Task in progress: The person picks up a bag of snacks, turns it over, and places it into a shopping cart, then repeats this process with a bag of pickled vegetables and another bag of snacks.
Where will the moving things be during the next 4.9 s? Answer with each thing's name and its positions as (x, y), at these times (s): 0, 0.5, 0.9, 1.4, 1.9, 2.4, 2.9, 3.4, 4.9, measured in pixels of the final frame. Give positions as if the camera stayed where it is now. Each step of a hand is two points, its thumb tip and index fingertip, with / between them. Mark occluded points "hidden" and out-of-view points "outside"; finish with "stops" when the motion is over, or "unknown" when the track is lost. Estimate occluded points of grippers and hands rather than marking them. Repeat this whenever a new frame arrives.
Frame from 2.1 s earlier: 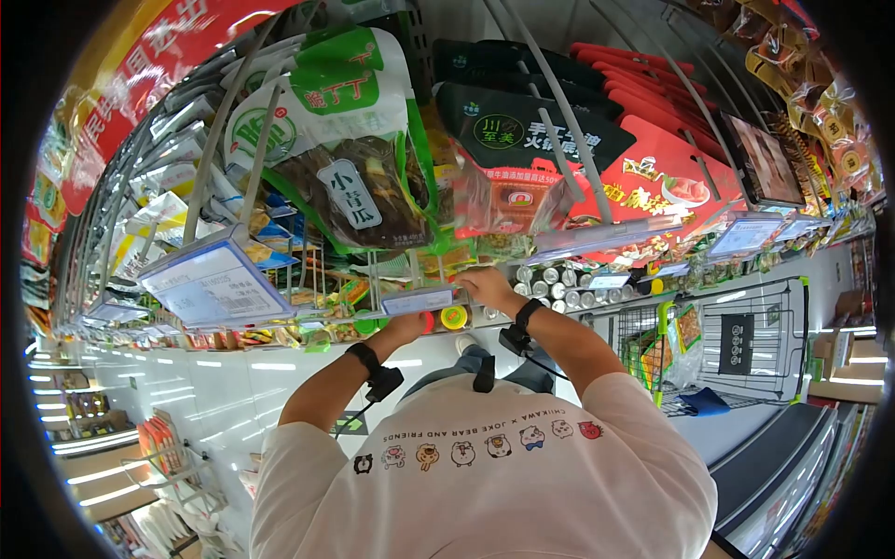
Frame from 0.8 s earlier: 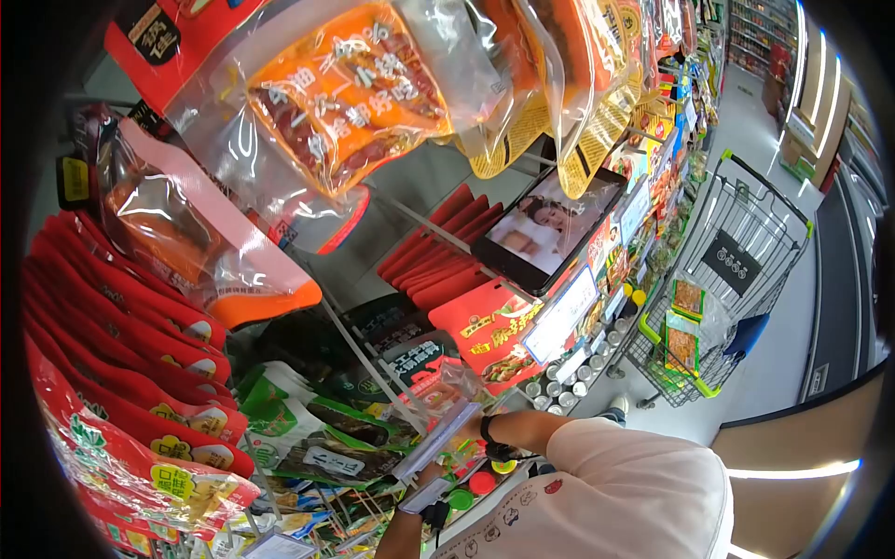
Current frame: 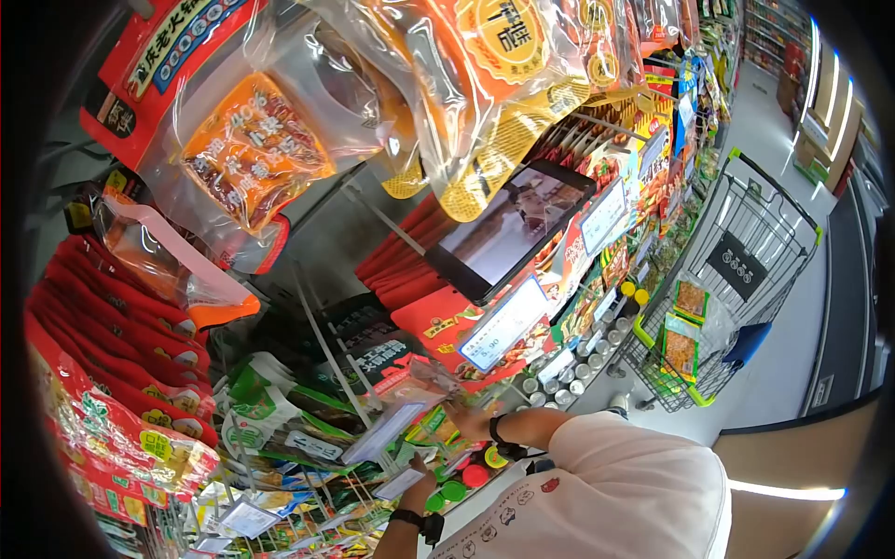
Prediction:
green-edged packet of orange pickled vegetables: (680, 348) (680, 348) (680, 348) (680, 348) (677, 353) (678, 354) (677, 348) (703, 284) (656, 356)
left hand: (434, 473)/(414, 453) (461, 494)/(435, 472) (520, 478)/(511, 475) (688, 348)/(690, 346) (675, 345)/(668, 347) (676, 353)/(668, 352) (678, 346)/(674, 346) (695, 273)/(694, 270) (642, 331)/(648, 320)
right hand: (462, 421)/(447, 402) (527, 426)/(518, 420) (585, 413)/(583, 413) (701, 343)/(698, 341) (700, 348)/(703, 354) (696, 345)/(700, 358) (697, 331)/(693, 340) (732, 273)/(728, 281) (685, 295)/(667, 282)

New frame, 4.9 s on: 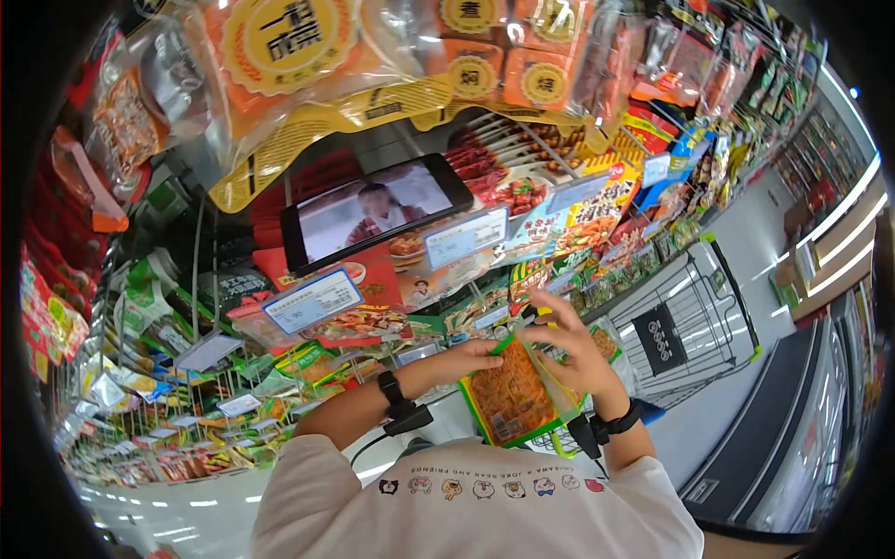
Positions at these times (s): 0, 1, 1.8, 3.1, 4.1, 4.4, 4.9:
green-edged packet of orange pickled vegetables: (515, 391) (366, 409) (289, 392) (287, 374) (295, 371) (302, 370) (302, 370)
left hand: (501, 363)/(516, 354) (321, 413)/(323, 405) (291, 411)/(293, 408) (291, 394)/(291, 391) (292, 403)/(278, 390) (292, 418)/(288, 411) (409, 429)/(400, 428)
right hand: (546, 354)/(524, 333) (387, 398)/(386, 395) (314, 391)/(313, 390) (313, 365)/(313, 364) (328, 389)/(330, 372) (347, 395)/(346, 392) (443, 400)/(439, 398)

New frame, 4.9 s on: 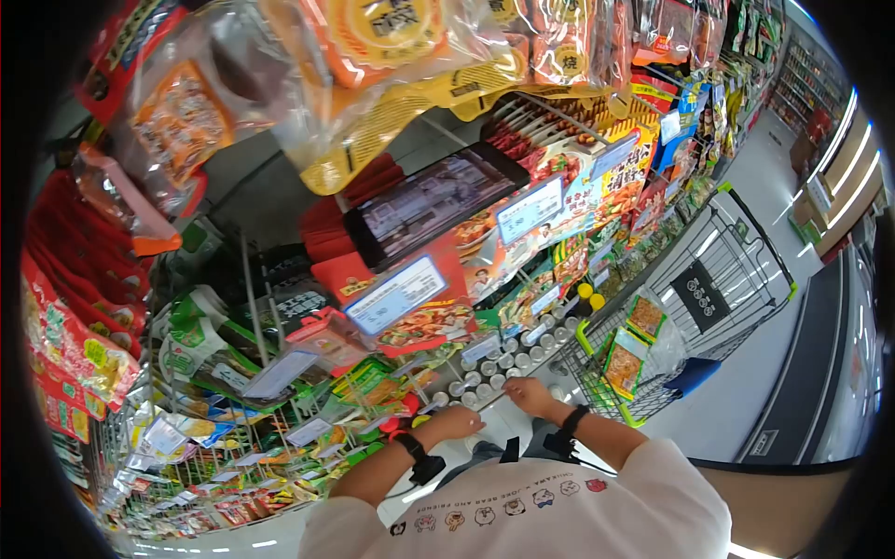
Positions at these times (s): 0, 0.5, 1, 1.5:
left hand: (484, 426)/(474, 427) (625, 352)/(626, 352) (620, 354)/(609, 348) (619, 361)/(610, 360)
right hand: (512, 390)/(507, 389) (647, 349)/(646, 351) (643, 356)/(648, 365) (638, 361)/(640, 374)

